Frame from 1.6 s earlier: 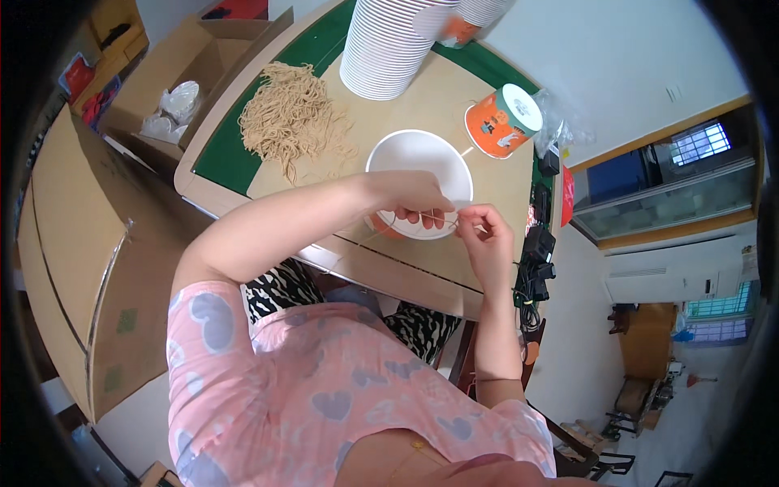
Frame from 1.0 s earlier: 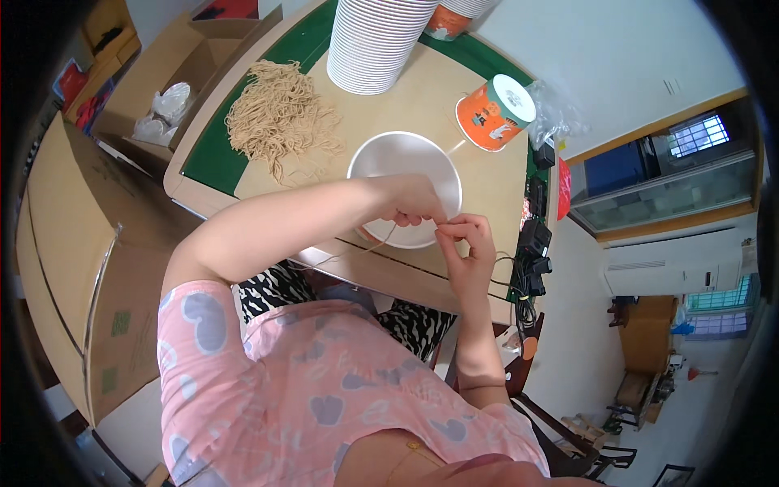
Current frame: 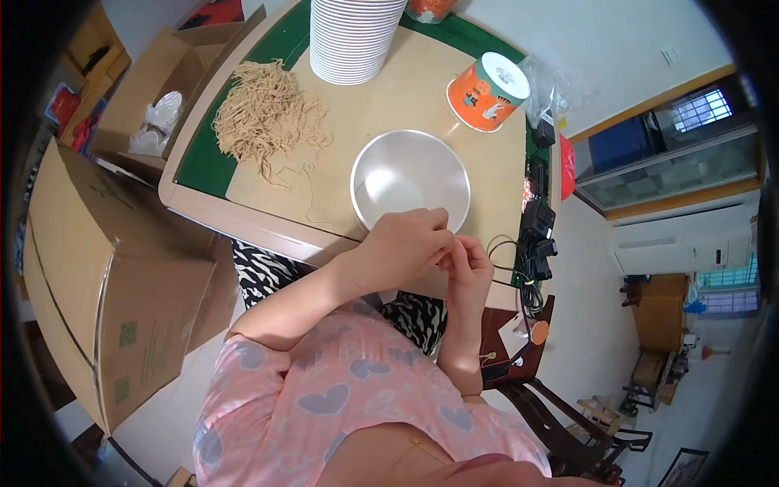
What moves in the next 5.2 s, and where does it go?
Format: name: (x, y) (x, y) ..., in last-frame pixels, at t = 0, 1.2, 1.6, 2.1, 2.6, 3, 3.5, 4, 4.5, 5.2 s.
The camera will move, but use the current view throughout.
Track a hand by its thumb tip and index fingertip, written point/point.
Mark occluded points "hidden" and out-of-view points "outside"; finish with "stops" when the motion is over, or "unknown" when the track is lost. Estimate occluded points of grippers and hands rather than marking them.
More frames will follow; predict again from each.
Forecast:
orange and green paper bucket: (410, 185) (406, 184) (407, 185) (406, 185) (401, 181) (393, 182) (398, 186) (400, 187) (392, 188) (425, 205)
piece of tan twine: (446, 247) (440, 236) (440, 236) (430, 232) (418, 221) (414, 218) (423, 218) (428, 223) (429, 233) (425, 188)
left hand: (441, 254)/(440, 249) (435, 237)/(431, 231) (435, 241)/(432, 236) (431, 231)/(426, 226) (424, 224)/(421, 219) (418, 217)/(414, 214) (417, 215)/(413, 212) (417, 222)/(414, 216) (419, 222)/(424, 216) (363, 188)/(369, 183)
right hand: (452, 243)/(448, 239) (444, 241)/(442, 236) (446, 238)/(443, 234) (440, 240)/(441, 232) (430, 234)/(434, 223) (423, 226)/(427, 218) (426, 224)/(428, 220) (433, 228)/(436, 221) (431, 237)/(437, 234) (486, 195)/(485, 193)

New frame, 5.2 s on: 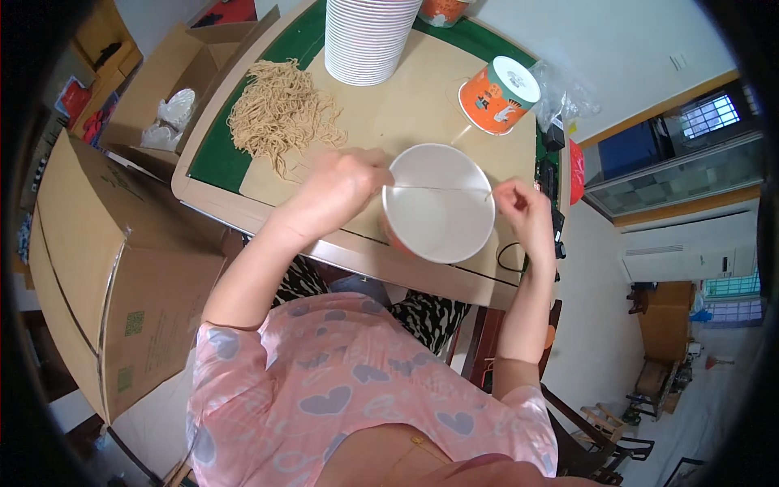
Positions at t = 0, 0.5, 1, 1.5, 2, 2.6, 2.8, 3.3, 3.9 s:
orange and green paper bucket: (438, 205) (458, 173) (458, 180) (458, 180) (458, 180) (451, 183) (449, 184) (435, 178) (415, 177)
piece of tan twine: (438, 187) (451, 168) (456, 192) (431, 202) (430, 197) (446, 182) (439, 179) (432, 171) (407, 169)
left hand: (379, 185)/(384, 181) (422, 221)/(439, 207) (432, 261)/(451, 248) (399, 258)/(411, 246) (423, 264)/(432, 255) (427, 231)/(451, 222) (423, 229)/(444, 225) (426, 231)/(432, 228) (436, 221)/(431, 219)
right hand: (498, 197)/(497, 195) (469, 218)/(464, 204) (420, 266)/(414, 255) (489, 251)/(488, 239) (441, 280)/(450, 262) (435, 252)/(435, 252) (438, 247)/(437, 248) (439, 241)/(439, 240) (448, 235)/(462, 213)

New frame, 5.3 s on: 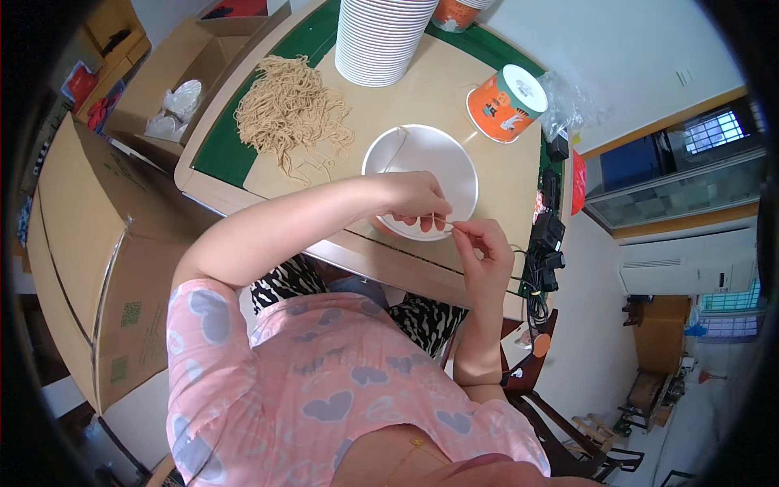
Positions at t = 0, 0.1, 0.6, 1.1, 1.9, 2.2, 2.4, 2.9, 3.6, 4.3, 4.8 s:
orange and green paper bucket: (420, 183) (421, 184) (420, 191) (421, 194) (416, 198) (415, 204) (414, 205) (417, 206) (419, 204) (411, 211) (412, 210)
piece of tan twine: (397, 152) (398, 154) (401, 158) (399, 165) (392, 183) (395, 189) (393, 192) (393, 192) (395, 191) (388, 195) (388, 196)
left hand: (450, 211)/(438, 224) (452, 217)/(433, 232) (456, 225)/(439, 239) (450, 241)/(438, 245) (455, 257)/(449, 252) (451, 271)/(448, 265) (451, 270)/(449, 264) (446, 263)/(444, 255) (442, 260)/(439, 252) (443, 255)/(442, 250) (448, 265)/(444, 258)
right hand: (459, 232)/(458, 224) (454, 234)/(455, 228) (436, 245)/(440, 240) (431, 254)/(436, 251) (458, 253)/(465, 251) (461, 257)/(482, 245) (460, 261)/(483, 243) (453, 262)/(480, 240) (453, 260)/(482, 237) (453, 261)/(480, 231) (453, 257)/(482, 230)

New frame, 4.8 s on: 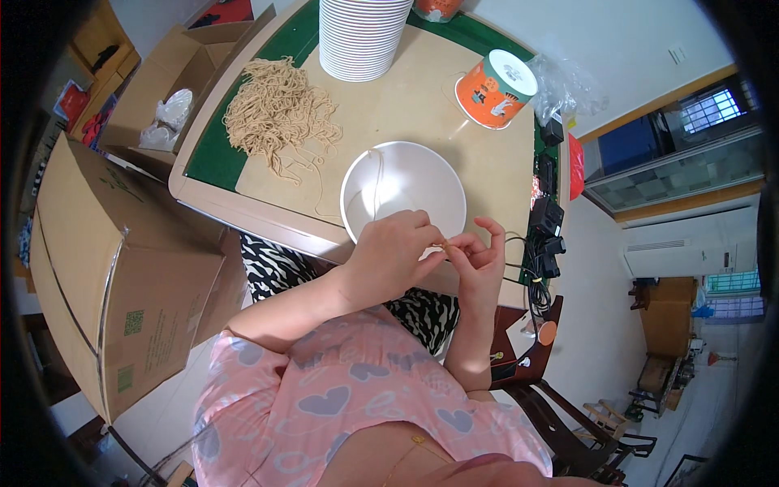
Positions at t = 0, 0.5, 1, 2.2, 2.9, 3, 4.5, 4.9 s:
orange and green paper bucket: (403, 202) (399, 203) (400, 204) (399, 206) (399, 204) (398, 204) (394, 215) (394, 216)
left hand: (441, 255)/(436, 249) (428, 244)/(425, 238) (422, 240)/(421, 233) (419, 248)/(425, 243) (413, 249)/(418, 239) (413, 249)/(419, 239) (422, 231)/(422, 225) (426, 239)/(425, 231)
right hand: (447, 246)/(475, 218) (434, 251)/(462, 225) (432, 249)/(437, 239) (432, 251)/(446, 235) (429, 251)/(438, 235) (427, 252)/(434, 237) (436, 241)/(441, 232) (436, 240)/(438, 232)

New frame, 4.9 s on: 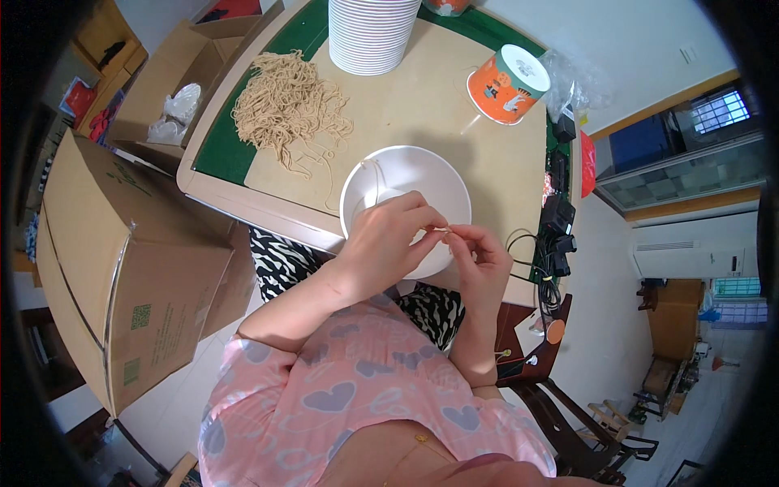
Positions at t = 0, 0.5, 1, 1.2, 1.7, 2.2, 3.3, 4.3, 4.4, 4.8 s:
orange and green paper bucket: (405, 212) (406, 211) (402, 207) (401, 208) (401, 216) (406, 202) (557, 49) (511, 84) stops
piece of tan twine: (377, 185) (376, 183) (376, 178) (382, 178) (374, 182) (426, 147) hidden hidden hidden hidden
left hand: (437, 236)/(437, 228) (441, 227)/(439, 220) (435, 230)/(436, 222) (449, 238)/(449, 232) (463, 223)/(465, 216) (377, 142)/(377, 138) (376, 178)/(379, 174) (381, 182)/(384, 178) stops
right hand: (448, 237)/(450, 229) (448, 236)/(450, 232) (452, 239)/(459, 233) (452, 248)/(461, 243) (466, 250)/(474, 239) (469, 183)/(465, 186) (586, 55)/(591, 40) outside outside unknown

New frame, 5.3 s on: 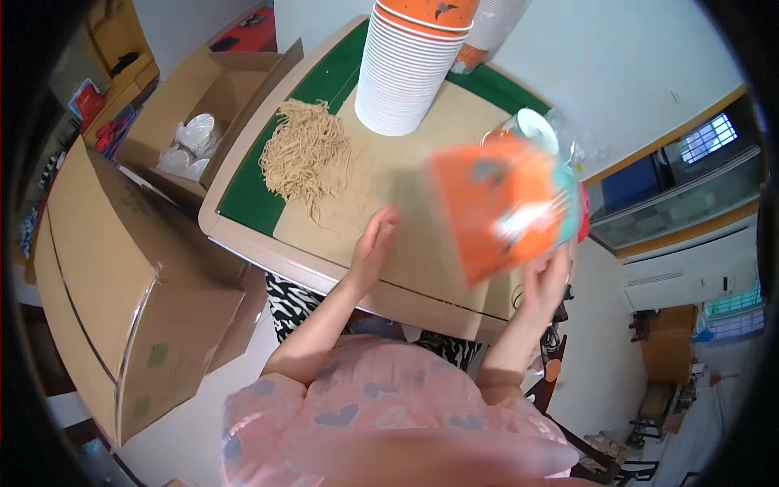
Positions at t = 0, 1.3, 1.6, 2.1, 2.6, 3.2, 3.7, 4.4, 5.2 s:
orange and green paper bucket: (499, 209) (461, 244) (461, 244) (461, 244) (461, 244) (461, 244) (460, 230) (441, 230) (437, 231)
piece of tan twine: hidden (360, 230) (383, 260) (397, 276) (473, 309) (457, 301) (456, 295) (438, 298) (434, 299)
left hand: (393, 230)/(396, 210) (361, 260)/(364, 256) (394, 298)/(394, 296) (395, 303)/(398, 299) (328, 205)/(330, 199) (434, 271)/(442, 264) (447, 278)/(465, 265) (423, 277)/(435, 269) (438, 273)/(450, 268)
right hand: (560, 233)/(550, 225) (456, 322)/(457, 316) (406, 320)/(400, 310) (452, 309)/(449, 308) (551, 320)/(542, 312) (449, 325)/(444, 321) (461, 288)/(458, 285) (446, 290)/(444, 289) (448, 285)/(448, 285)

